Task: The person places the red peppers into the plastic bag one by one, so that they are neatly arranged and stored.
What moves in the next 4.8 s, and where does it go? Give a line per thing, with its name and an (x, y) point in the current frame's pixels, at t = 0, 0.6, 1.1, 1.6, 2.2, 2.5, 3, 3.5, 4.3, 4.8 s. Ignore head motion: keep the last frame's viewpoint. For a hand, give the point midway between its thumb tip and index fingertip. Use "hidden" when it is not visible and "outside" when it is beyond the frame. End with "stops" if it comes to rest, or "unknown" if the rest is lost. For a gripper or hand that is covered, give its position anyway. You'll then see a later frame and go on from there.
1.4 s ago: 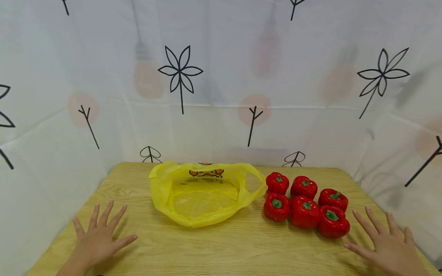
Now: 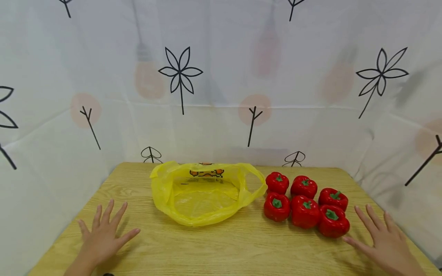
left hand: (137, 216) (141, 210) (147, 206) (155, 200) (162, 194) stops
right hand: (359, 219) (362, 216) (362, 215) (356, 215) (350, 216) (344, 217) (341, 217) (341, 216) (344, 215) (346, 211)

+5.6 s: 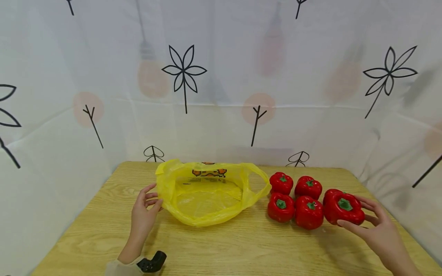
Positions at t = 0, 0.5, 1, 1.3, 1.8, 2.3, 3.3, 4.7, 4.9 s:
red bell pepper: (345, 210) (338, 206) (327, 203) (320, 200) (309, 199) (298, 197) (274, 192) (240, 189) (235, 188)
right hand: (353, 205) (347, 203) (335, 200) (329, 198) (319, 197) (308, 193) (283, 189) (248, 186) (243, 185)

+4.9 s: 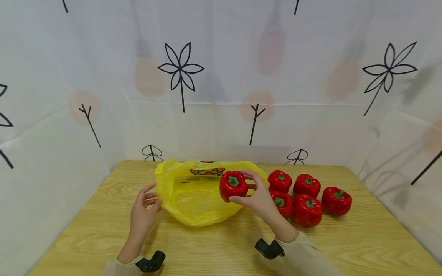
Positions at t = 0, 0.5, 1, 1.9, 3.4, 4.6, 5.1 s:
red bell pepper: (233, 186) (223, 186) (211, 184) (197, 179) (189, 185) stops
right hand: (242, 184) (230, 184) (217, 182) (202, 175) (196, 182) (202, 187) (207, 192)

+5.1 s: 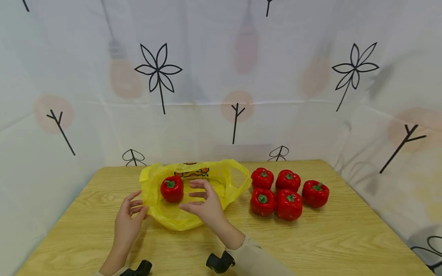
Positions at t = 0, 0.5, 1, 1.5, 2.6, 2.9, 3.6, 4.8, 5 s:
right hand: (190, 194) (200, 194) (215, 193) (229, 191) (265, 194) (273, 194) (292, 195) (315, 194) (318, 194)

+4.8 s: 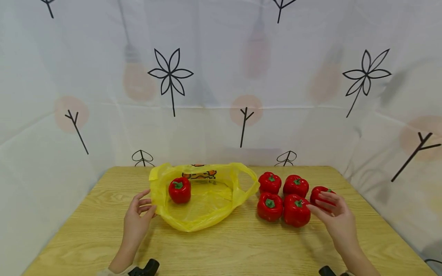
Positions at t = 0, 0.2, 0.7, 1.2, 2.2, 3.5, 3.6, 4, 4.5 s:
right hand: (324, 200) (326, 200) (333, 199) (341, 196) (338, 196) (335, 197) (336, 197) (338, 194) (339, 190)

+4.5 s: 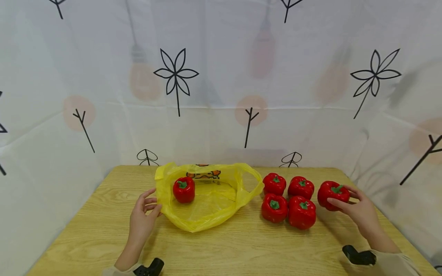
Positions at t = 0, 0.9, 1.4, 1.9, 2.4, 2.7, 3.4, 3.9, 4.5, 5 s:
red bell pepper: (333, 195) (324, 186) (316, 184) (306, 181) (295, 180) (290, 179) (274, 179) (270, 176) (257, 172) (244, 176)
right hand: (346, 193) (335, 182) (327, 179) (317, 176) (306, 174) (300, 174) (284, 174) (280, 171) (266, 169) (253, 172)

